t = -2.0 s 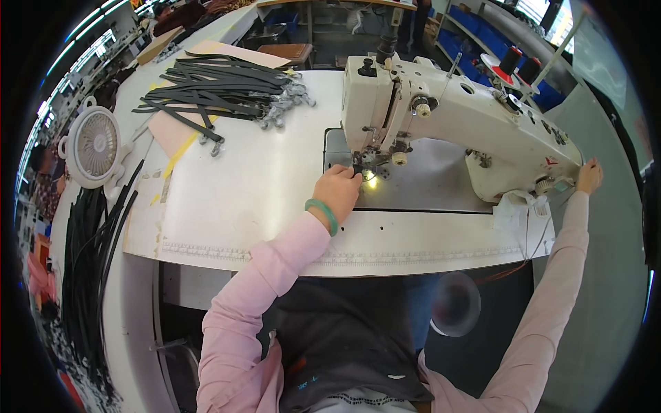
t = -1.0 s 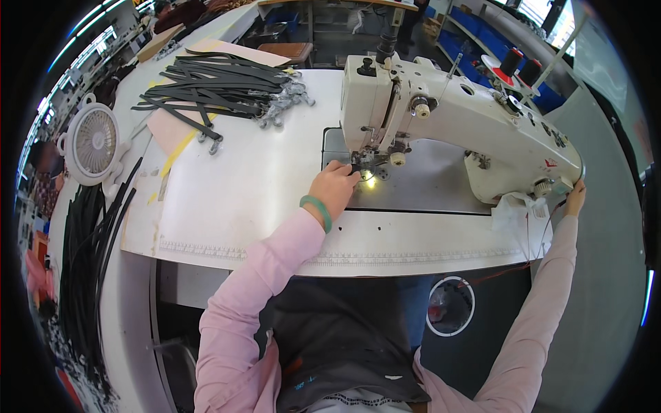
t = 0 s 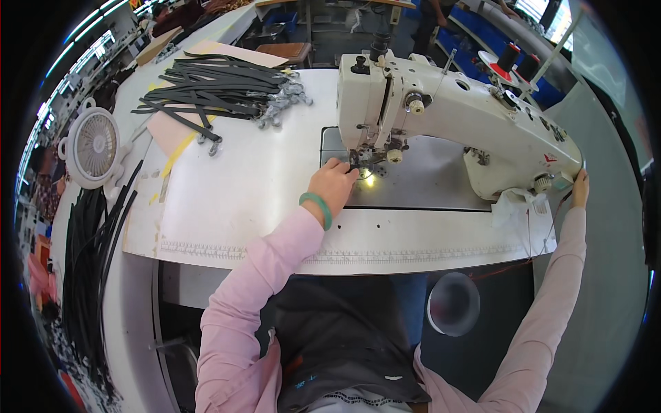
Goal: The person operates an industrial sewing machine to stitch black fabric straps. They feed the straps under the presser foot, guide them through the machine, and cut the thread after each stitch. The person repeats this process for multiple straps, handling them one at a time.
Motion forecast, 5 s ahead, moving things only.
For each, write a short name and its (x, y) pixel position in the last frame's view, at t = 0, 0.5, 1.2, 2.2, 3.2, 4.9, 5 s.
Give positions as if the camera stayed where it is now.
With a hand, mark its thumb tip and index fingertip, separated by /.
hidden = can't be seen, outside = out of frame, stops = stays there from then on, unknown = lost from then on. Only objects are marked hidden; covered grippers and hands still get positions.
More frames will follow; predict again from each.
black strap with metal clasp: (353, 166) (356, 164) (353, 166) (333, 114) (340, 111) hidden hidden
black strap with metal clasp: (186, 122) (186, 122) (186, 122) (186, 122) (175, 170) (356, 242) (350, 244)
metal thread snips: hidden hidden hidden hidden (441, 254) (387, 297) (390, 298)
sewing machine handwheel: (579, 165) (584, 168) (581, 166) (581, 168) (593, 173) stops
left hand: (349, 182)/(354, 174) (352, 180)/(354, 174) (352, 182)/(355, 177) (328, 151)/(331, 145) (296, 215)/(296, 208) (350, 186)/(353, 165) (348, 187)/(352, 166)
right hand: (585, 168)/(583, 168) (581, 179)/(575, 177) (582, 180)/(577, 179) (588, 159)/(587, 163) (451, 236)/(424, 232) (376, 293)/(370, 285) (380, 295)/(377, 283)

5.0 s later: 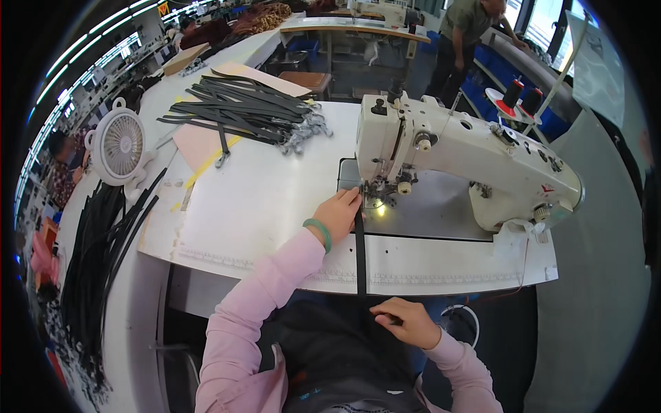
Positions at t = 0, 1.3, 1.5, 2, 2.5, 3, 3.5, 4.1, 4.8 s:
left hand: (355, 216)/(360, 196) (357, 216)/(370, 204) stops
right hand: (382, 315)/(380, 304) (580, 168)/(581, 173) (573, 164)/(575, 171) (574, 166)/(574, 175) (585, 194)/(581, 195) (581, 205)/(578, 205) (576, 213)/(572, 212) (584, 181)/(584, 183) (583, 176)/(583, 174)

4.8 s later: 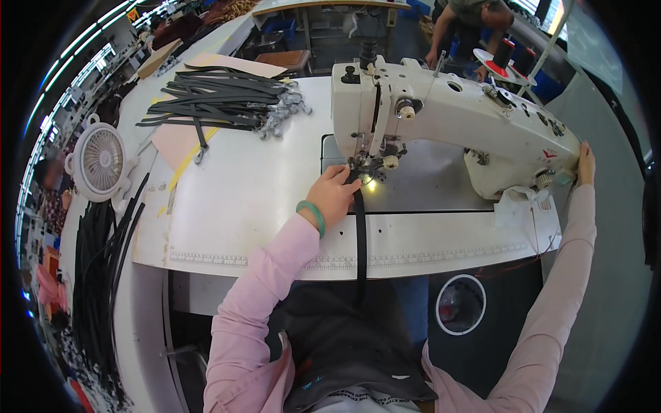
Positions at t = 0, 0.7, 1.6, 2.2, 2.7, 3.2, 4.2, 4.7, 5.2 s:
black strap with metal clasp: hidden hidden hidden hidden hidden hidden (273, 123) (292, 139) (298, 141)
black strap with metal clasp: (362, 241) (359, 243) (362, 243) (365, 243) (364, 240) (364, 239) (359, 227) (366, 252) (367, 252)
metal thread snips: hidden hidden hidden (502, 197) (379, 260) (380, 261) (393, 221) (386, 235) (378, 249)
left hand: (347, 197)/(358, 182) (344, 194)/(355, 180) (346, 196)/(351, 185) (348, 200)/(354, 188) (346, 200)/(354, 187) (340, 196)/(351, 185) (297, 147)/(296, 137) (312, 178)/(316, 170) (315, 182)/(318, 169)
right hand: (583, 141)/(583, 140) (581, 142)/(583, 145) (581, 162)/(577, 164) (509, 184)/(504, 186) (371, 257)/(363, 246) (368, 257)/(363, 245) (384, 217)/(390, 209) (350, 193)/(346, 184) (366, 240)/(359, 231)

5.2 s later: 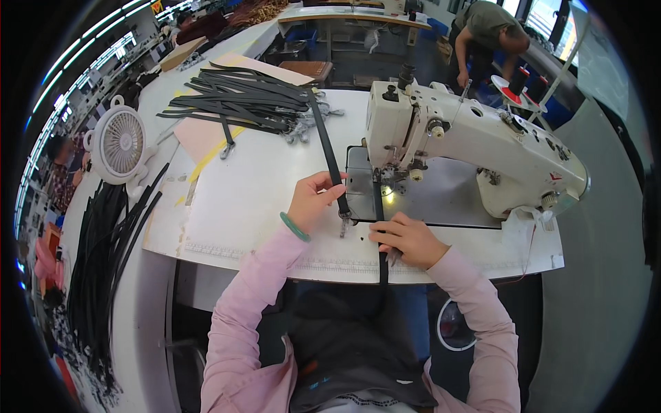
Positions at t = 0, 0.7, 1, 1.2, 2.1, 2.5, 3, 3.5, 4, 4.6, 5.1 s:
black strap with metal clasp: (327, 148) (118, 126) (65, 266) hidden hidden hidden hidden hidden hidden hidden hidden
black strap with metal clasp: (383, 258) (386, 240) (383, 254) (385, 256) (381, 256) (378, 254) (379, 254) (376, 234) (378, 215) (378, 201) (377, 194)
left hand: (340, 188)/(344, 176) (103, 170)/(105, 168) unknown

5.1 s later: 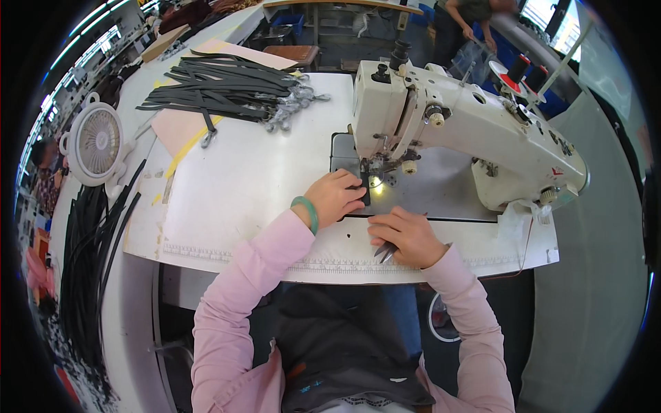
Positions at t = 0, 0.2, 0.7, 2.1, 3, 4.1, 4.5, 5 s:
black strap with metal clasp: (366, 186) (365, 182) (357, 175) (307, 124) (308, 122) (305, 118) (304, 121) (318, 164)
metal thread snips: (386, 251) (402, 251) (427, 243) hidden hidden hidden hidden hidden
left hand: (359, 205)/(362, 193) (357, 200)/(361, 193) (354, 180)/(356, 178) (354, 176)/(351, 174) (354, 177)/(352, 174) (354, 172)/(351, 169) (355, 172)/(352, 168) (369, 212)/(366, 209)
right hand: (379, 241)/(377, 233) (393, 238)/(396, 232) (421, 227)/(422, 223) (583, 184)/(579, 185) (585, 184)/(580, 183) (586, 177)/(586, 176) (586, 179)/(580, 181) (579, 194)/(574, 189)

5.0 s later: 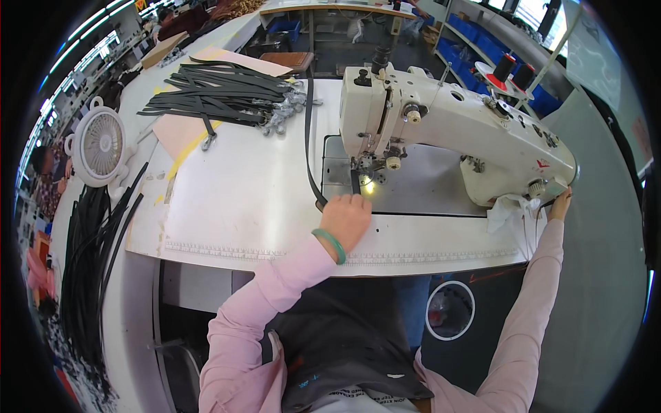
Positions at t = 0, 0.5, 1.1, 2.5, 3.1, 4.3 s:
black strap with metal clasp: (308, 165) (305, 175) (322, 250) (354, 258) (356, 195) (356, 199)
bundle of black straps with clasps: (230, 95) (230, 95) (230, 95) (230, 95) (215, 89) (186, 154)
metal thread snips: hidden (544, 203) (392, 237) (362, 251) (374, 254) (377, 250)
left hand: (357, 209)/(354, 207) (362, 210)/(355, 205) (366, 267)/(358, 262) (353, 312)/(343, 305) (284, 96)/(279, 85) (220, 144)/(219, 145)
right hand: (568, 186)/(563, 181) (556, 195)/(546, 192) (388, 234)/(384, 227) (363, 245)/(355, 241) (366, 248)/(359, 239) (368, 243)/(359, 235)

